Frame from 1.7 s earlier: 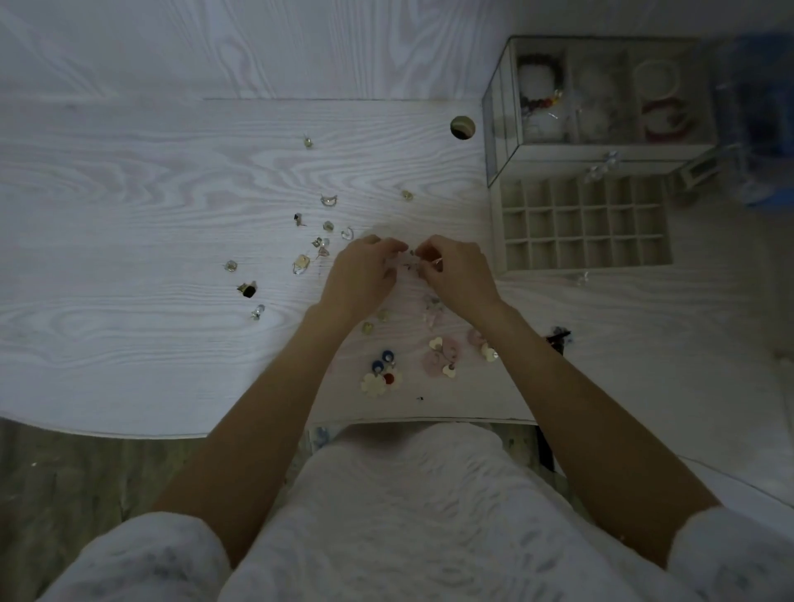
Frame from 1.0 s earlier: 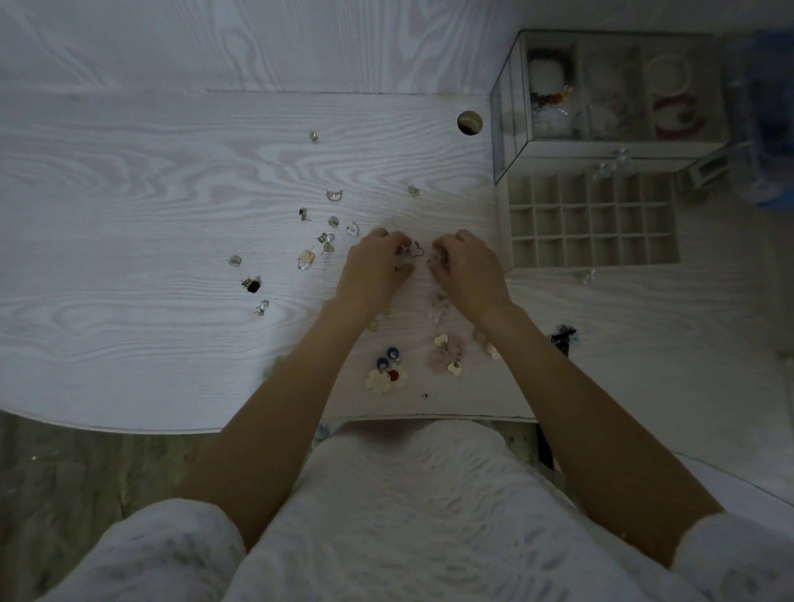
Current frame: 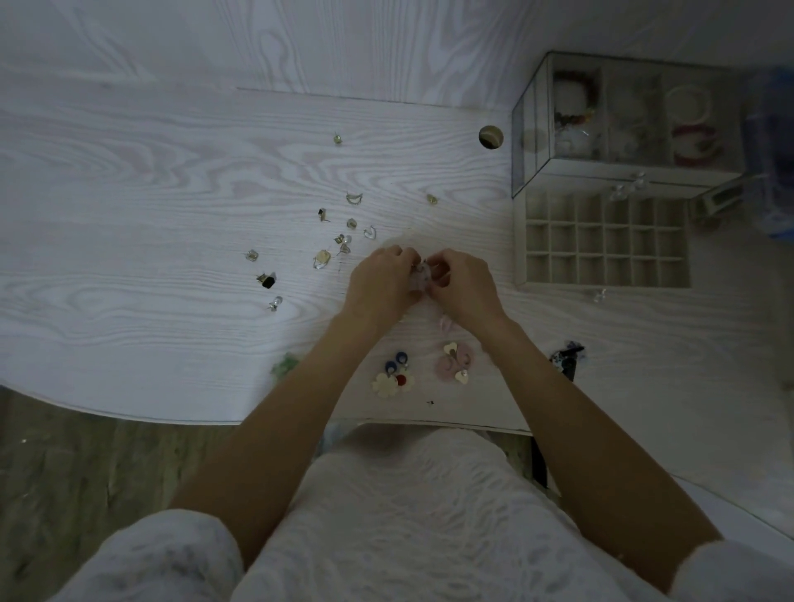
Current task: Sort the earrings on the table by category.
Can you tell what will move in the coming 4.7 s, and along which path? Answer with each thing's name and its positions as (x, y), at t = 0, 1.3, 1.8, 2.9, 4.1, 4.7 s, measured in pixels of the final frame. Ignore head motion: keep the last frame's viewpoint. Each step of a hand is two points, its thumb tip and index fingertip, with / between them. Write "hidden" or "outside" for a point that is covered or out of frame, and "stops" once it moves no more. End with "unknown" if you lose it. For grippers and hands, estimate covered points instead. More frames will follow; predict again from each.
silver open heart earring: (370, 232) (368, 237) hidden (437, 237) (437, 237) hidden
silver open heart earring: (319, 264) (319, 264) (319, 264) (382, 248) (429, 241) hidden
left hand: (421, 284)/(413, 256) (301, 269)/(312, 257) (271, 288)/(268, 270) (381, 250)/(379, 247) (420, 236)/(420, 220) (328, 260)/(323, 244)
right hand: (426, 281)/(427, 265) (375, 240)/(363, 232) (357, 250)/(344, 238) (437, 237)/(438, 232) (439, 240)/(435, 224) (372, 209)/(360, 201)

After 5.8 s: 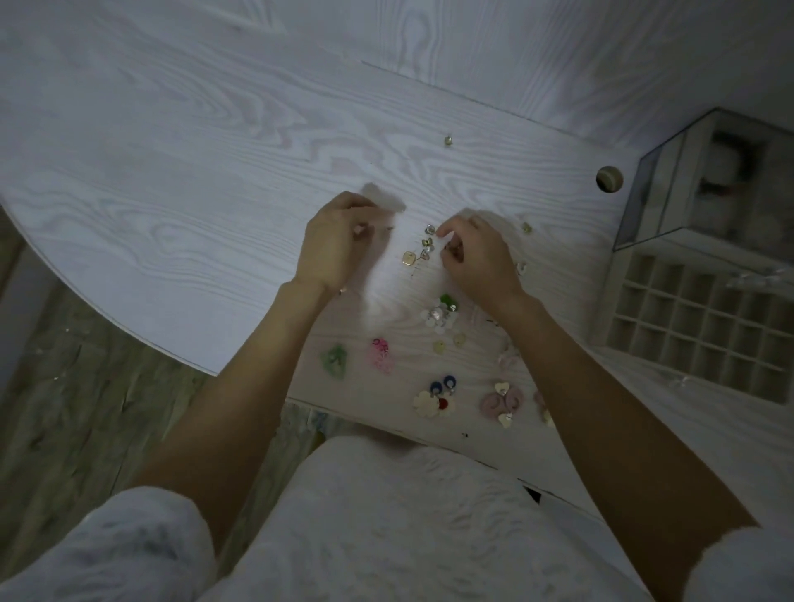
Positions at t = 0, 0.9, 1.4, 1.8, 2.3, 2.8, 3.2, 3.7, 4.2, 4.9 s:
gold heart earring: (427, 242) (427, 242) (427, 242) (427, 242) (427, 242) (427, 242) (409, 252) (401, 244) stops
gold heart earring: hidden (355, 263) (358, 255) (361, 249) stops
gold square earring: hidden (350, 270) (346, 265) (342, 261) (338, 256) stops
left hand: (366, 230)/(386, 215) (362, 275)/(354, 254) (355, 247)/(357, 237) (348, 261)/(343, 248) (419, 256)/(412, 251) (404, 260)/(395, 239) (405, 252)/(407, 243) (357, 256)/(362, 246) (345, 275)/(335, 259) (357, 239)/(360, 240)
right hand: (450, 248)/(439, 236) (451, 248)/(442, 236) (425, 238)/(428, 236) (445, 249)/(439, 235) (447, 264)/(443, 253) (451, 266)/(443, 254) (456, 266)/(443, 254) (448, 260)/(436, 246) (456, 268)/(437, 253) (400, 237)/(395, 233)

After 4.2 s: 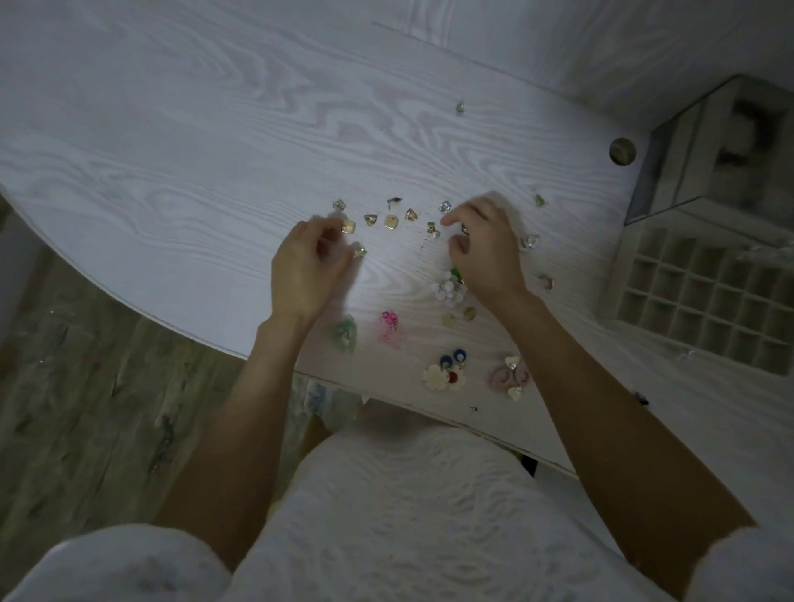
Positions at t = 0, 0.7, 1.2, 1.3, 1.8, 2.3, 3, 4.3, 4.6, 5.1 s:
crescent earring: (546, 282) (546, 282) (546, 282) (546, 282) (546, 282) (546, 282) hidden (568, 289) (560, 286) (559, 284)
black stud earring: (395, 201) (395, 201) (395, 201) (395, 201) (395, 201) (395, 201) (399, 201) (544, 276) (543, 273) (524, 259)
gold heart earring: (411, 215) (406, 217) (419, 257) (406, 274) (400, 284) (387, 287) (393, 292) stops
gold heart earring: (371, 220) (371, 217) (388, 249) (386, 272) (380, 283) (379, 286) stops
left hand: (354, 245)/(343, 229) (366, 209)/(369, 210) (382, 246)/(380, 248) (384, 273)/(378, 272) (374, 288)/(374, 274) (371, 290)/(380, 282) (392, 231)/(393, 214) (552, 278)/(551, 268) (557, 280)/(549, 265) (523, 261)/(521, 256)
right hand: (467, 239)/(447, 224) (410, 207)/(404, 204) (429, 256)/(427, 260) (414, 275)/(413, 280) (417, 284)/(416, 268) (399, 281)/(394, 272) (506, 300)/(497, 284) (577, 296)/(570, 285) (561, 297)/(567, 273) (560, 293)/(560, 280)

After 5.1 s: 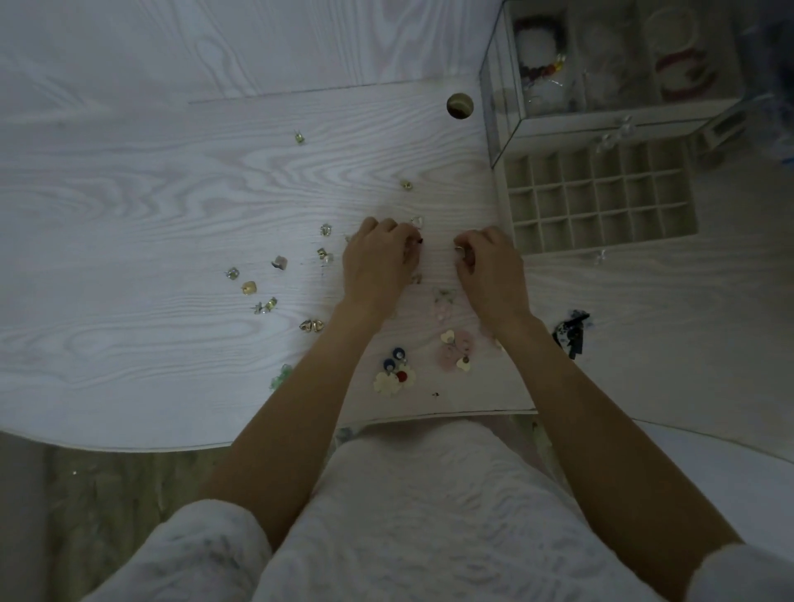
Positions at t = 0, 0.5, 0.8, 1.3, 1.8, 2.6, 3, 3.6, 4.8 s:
crescent earring: (359, 236) (368, 233) (451, 254) (465, 256) stops
black stud earring: (419, 241) (418, 242) hidden hidden hidden (425, 245) (420, 237) (356, 235) hidden
silver square stud earring: (325, 230) (325, 230) (325, 230) (325, 230) (325, 230) (325, 230) (325, 230) (325, 230) (326, 247)
left hand: (415, 244)/(413, 240) (362, 234)/(360, 232) (441, 262)/(439, 259) (455, 256)/(455, 254) (416, 255)/(418, 239) (382, 258)/(389, 248) (397, 271)/(411, 251) (327, 243)/(310, 226) (244, 314)/(237, 300)
right hand: (464, 256)/(460, 244) (462, 257)/(456, 247) (471, 261)/(467, 247) (470, 256)/(469, 246) (482, 261)/(472, 240) (423, 247)/(422, 241) (420, 239)/(417, 230) (369, 239)/(355, 226) (336, 244)/(329, 246)

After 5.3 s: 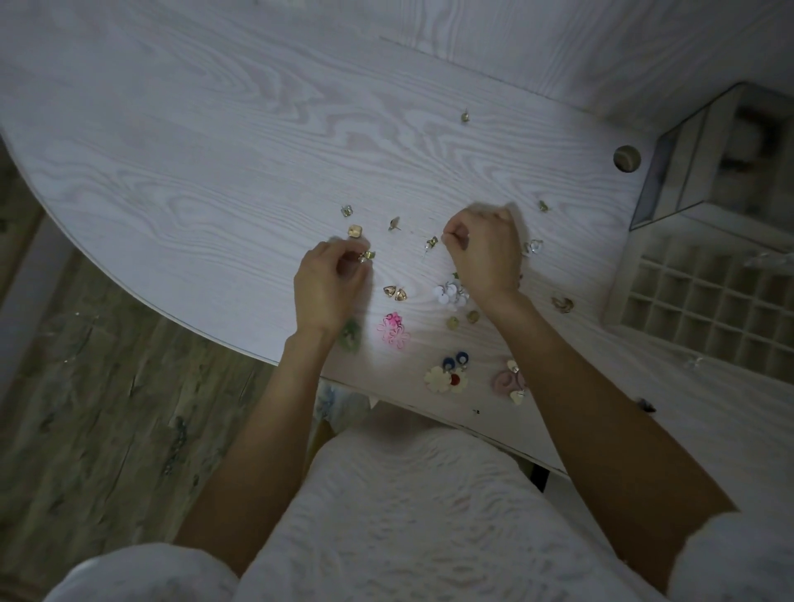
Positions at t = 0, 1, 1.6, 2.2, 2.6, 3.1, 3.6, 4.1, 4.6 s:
silver square stud earring: (444, 237) (415, 241) (359, 292) (356, 293) (355, 295) hidden hidden hidden hidden
silver square stud earring: (346, 211) (341, 253) (346, 288) (349, 293) (348, 296) hidden hidden hidden hidden
small bow earring: (432, 242) (432, 242) (432, 242) (432, 242) (434, 243) (422, 250) (431, 259) stops
small bow earring: (362, 258) (362, 257) (362, 257) (362, 257) (362, 257) (378, 254) (393, 251) (409, 248) (407, 265)
left hand: (369, 264)/(366, 249) (337, 252)/(345, 244) (338, 295)/(341, 277) (344, 296)/(345, 292) (347, 267)/(341, 251) (394, 250)/(387, 244) (386, 262)/(385, 260) (402, 249)/(400, 244) (398, 264)/(402, 255)
right hand: (444, 234)/(447, 236) (418, 240)/(418, 240) (374, 287)/(370, 274) (368, 290)/(367, 291) (435, 249)/(438, 239) (431, 256)/(419, 242) (438, 257)/(433, 256) stops

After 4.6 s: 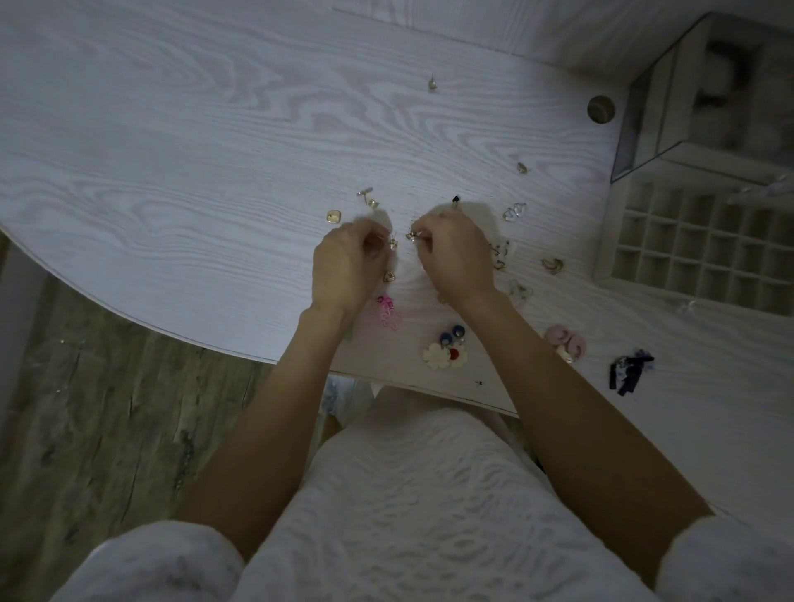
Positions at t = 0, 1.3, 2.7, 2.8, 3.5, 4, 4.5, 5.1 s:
black stud earring: (521, 168) (522, 165) (489, 168) (486, 168) (486, 168) (476, 187) (484, 188) (465, 208)
small gold stud earring: (373, 204) (377, 206) (412, 177) stops
small gold stud earring: (432, 84) (432, 84) (424, 172) (420, 181) stops
left hand: (383, 245)/(385, 235) (376, 210)/(376, 207) (407, 183)/(407, 167) (404, 182)/(407, 167) (431, 206)/(431, 188) (454, 204)/(458, 200) (457, 207)/(455, 197) (458, 210)/(456, 207)
right hand: (426, 230)/(415, 227) (520, 170)/(518, 161) (434, 181)/(419, 163) (429, 182)/(415, 163) (501, 175)/(488, 157) (486, 185)/(476, 187) (503, 179)/(493, 179) (477, 209)/(468, 202)

